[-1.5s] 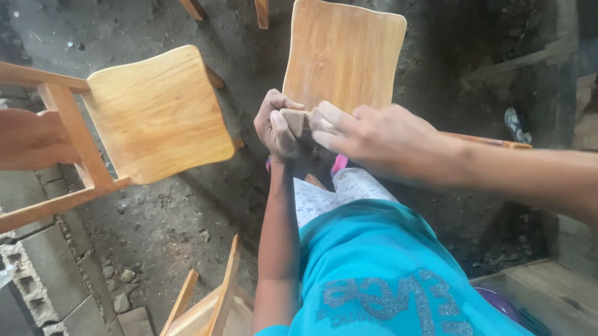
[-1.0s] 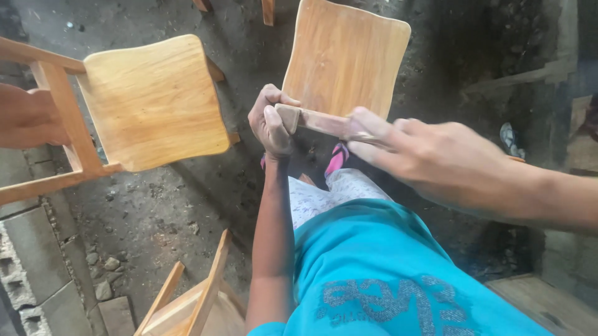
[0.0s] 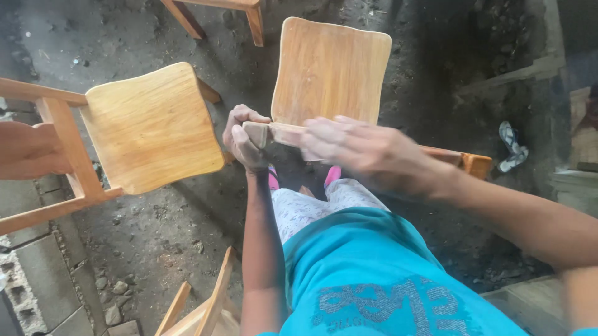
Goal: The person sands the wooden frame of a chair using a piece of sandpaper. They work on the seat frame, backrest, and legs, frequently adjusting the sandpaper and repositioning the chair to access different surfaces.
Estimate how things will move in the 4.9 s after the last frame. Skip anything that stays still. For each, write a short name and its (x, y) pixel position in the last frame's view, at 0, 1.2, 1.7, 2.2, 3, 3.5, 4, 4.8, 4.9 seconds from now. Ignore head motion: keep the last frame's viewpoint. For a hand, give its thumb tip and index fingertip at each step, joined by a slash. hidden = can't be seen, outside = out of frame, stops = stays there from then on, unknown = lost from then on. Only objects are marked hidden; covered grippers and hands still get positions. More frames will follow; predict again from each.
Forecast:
wooden chair: (325, 105) (327, 94) (324, 96) (333, 106) (351, 118) (364, 117) (368, 119) (359, 111) (371, 101)
folded piece of sandpaper: (313, 149) (286, 135) (296, 143) (333, 156) (428, 135) (441, 142) (472, 146) (473, 155) (430, 159)
left hand: (237, 126)/(264, 124) (237, 124)/(265, 123) (241, 120)/(265, 120) (237, 123)/(264, 122) (305, 151)/(309, 125) (340, 152)/(349, 136) (314, 159)/(336, 132) (354, 161)/(385, 122) (371, 178)/(419, 118)
right hand: (333, 159)/(304, 142) (305, 142)/(309, 146) (315, 150)/(296, 141) (340, 167)/(315, 157) (412, 162)/(412, 142) (415, 169)/(421, 150) (458, 177)/(476, 153) (455, 183)/(461, 166) (427, 193)/(435, 171)

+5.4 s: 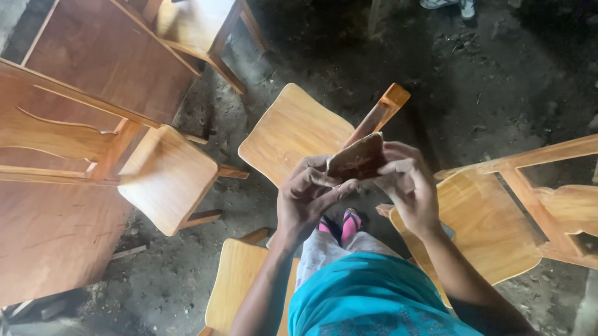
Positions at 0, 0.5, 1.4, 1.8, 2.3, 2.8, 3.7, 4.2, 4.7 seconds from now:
wooden chair: (322, 147) (322, 147) (322, 147) (348, 134) (353, 128) (353, 125) (358, 125) (355, 118) (350, 120)
folded piece of sandpaper: (357, 159) (358, 173) (391, 105) (379, 110) (372, 108) (405, 117) (371, 110) (379, 107) (393, 121)
left hand: (355, 186)/(339, 182) (345, 173)/(326, 175) (362, 104)/(359, 69) (367, 154)/(367, 113) (351, 162)/(357, 126) (350, 163)/(357, 127) (363, 112)/(362, 78) (357, 159)/(361, 119) (352, 157)/(358, 117)
right hand: (373, 178)/(380, 170) (374, 185)/(375, 172) (405, 118)/(405, 113) (393, 125)/(392, 124) (400, 120)/(383, 109) (414, 133)/(412, 122) (388, 128)/(392, 136) (398, 123)/(400, 124) (410, 137)/(411, 126)

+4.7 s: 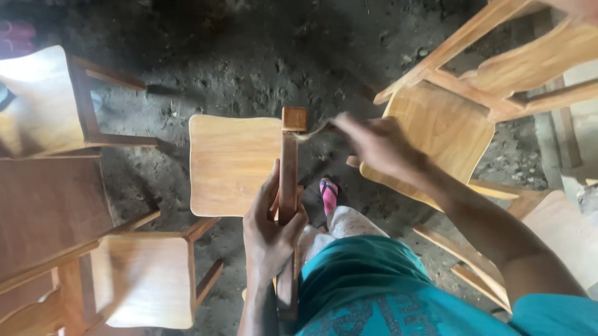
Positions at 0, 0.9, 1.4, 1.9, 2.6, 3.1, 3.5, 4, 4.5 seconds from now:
wooden chair: (273, 170) (270, 165) (280, 167) (285, 170) (288, 183) (290, 184) (288, 188) (282, 200) (289, 180)
folded piece of sandpaper: (314, 132) (271, 129) (313, 155) (301, 151) (299, 142) (295, 153) (291, 151) (279, 180) (294, 137)
left hand: (300, 211)/(279, 163) (301, 212)/(279, 162) (304, 214)/(283, 162) (313, 216)/(286, 168) (304, 249)/(276, 186) (299, 251)/(275, 190) (301, 255)/(279, 188) (300, 255)/(277, 194) (298, 252)/(278, 193)
right hand: (340, 136)/(334, 127) (297, 135)/(283, 129) (337, 168)/(326, 154) (313, 196)/(308, 165) (309, 183)/(304, 155) (313, 180)/(309, 156) (301, 179)/(299, 164) (301, 191)/(290, 182) (316, 154)/(294, 142)

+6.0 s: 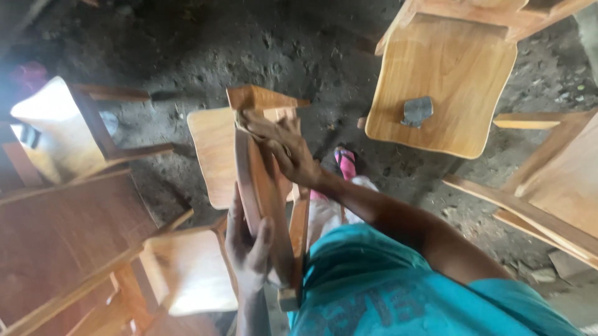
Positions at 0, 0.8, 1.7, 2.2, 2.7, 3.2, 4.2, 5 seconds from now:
wooden chair: (252, 171) (253, 166) (254, 167) (250, 168) (250, 167) (259, 165) (267, 170) (273, 174)
folded piece of sandpaper: (245, 122) (241, 122) (243, 195) (233, 204) (251, 173) (249, 119) (234, 144) (272, 114)
left hand: (265, 220)/(236, 185) (275, 228)/(244, 184) (277, 238)/(199, 198) (267, 242)/(190, 202) (263, 243)/(196, 194) (269, 240)/(208, 188) (281, 263)/(252, 227) (237, 232)/(180, 208)
right hand: (277, 137)/(252, 123) (273, 148)/(247, 138) (242, 179)/(242, 164) (244, 199)/(239, 202) (279, 180)/(257, 170) (280, 132)/(269, 129) (272, 162)/(243, 152) (280, 121)/(285, 103)

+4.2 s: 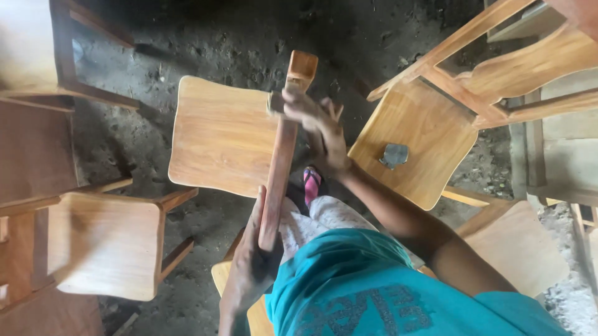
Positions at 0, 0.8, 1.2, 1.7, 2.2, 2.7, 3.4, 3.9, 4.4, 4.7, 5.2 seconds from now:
wooden chair: (266, 154) (271, 160) (271, 160) (271, 140) (268, 132) (271, 131) (265, 127) stops
folded piece of sandpaper: (278, 104) (332, 86) (315, 74) (302, 83) (312, 83) (323, 95) (313, 75) (308, 88) (296, 71) (308, 64) (309, 62)
left hand: (276, 237)/(260, 191) (261, 183)/(217, 137) (298, 60)/(278, 79) (280, 44)/(270, 77) (287, 47)/(271, 76) (286, 59)/(273, 71) (295, 69)/(286, 45) (300, 78)/(293, 72) (285, 75)/(277, 52) (290, 81)/(283, 73) (295, 74)/(286, 66)
right hand: (300, 136)/(291, 111) (339, 95)/(347, 83) (312, 82)/(330, 81) (316, 93)/(334, 107) (321, 94)/(336, 102) (344, 114)/(349, 117) (330, 105)/(344, 93) (340, 69)/(335, 80) (310, 75)/(318, 75) (320, 68)/(330, 68) (318, 90)/(326, 67)

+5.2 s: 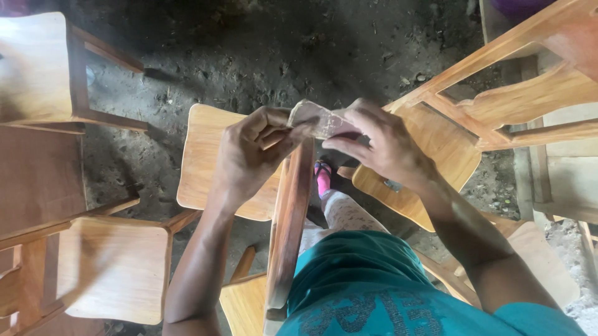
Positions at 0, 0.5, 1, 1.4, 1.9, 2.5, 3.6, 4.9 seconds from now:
wooden chair: (280, 185) (280, 185) (280, 185) (280, 185) (280, 185) (276, 179) (282, 179) (285, 158)
folded piece of sandpaper: (320, 121) (327, 131) (343, 131) (345, 148) (316, 133) (309, 139) (314, 140) (337, 119)
left hand: (308, 137)/(299, 128) (314, 145)/(296, 149) (328, 159)/(313, 144) (316, 170)/(311, 167) (278, 131)/(261, 103) (315, 187)/(258, 135) (317, 186)/(276, 140) (307, 215)/(297, 168)
right hand: (328, 144)/(336, 123) (332, 146)/(346, 142) (347, 144)/(344, 132) (348, 156)/(344, 128) (332, 142)/(340, 141) (324, 144)/(328, 148) (333, 144)/(340, 155) (368, 132)/(351, 124)

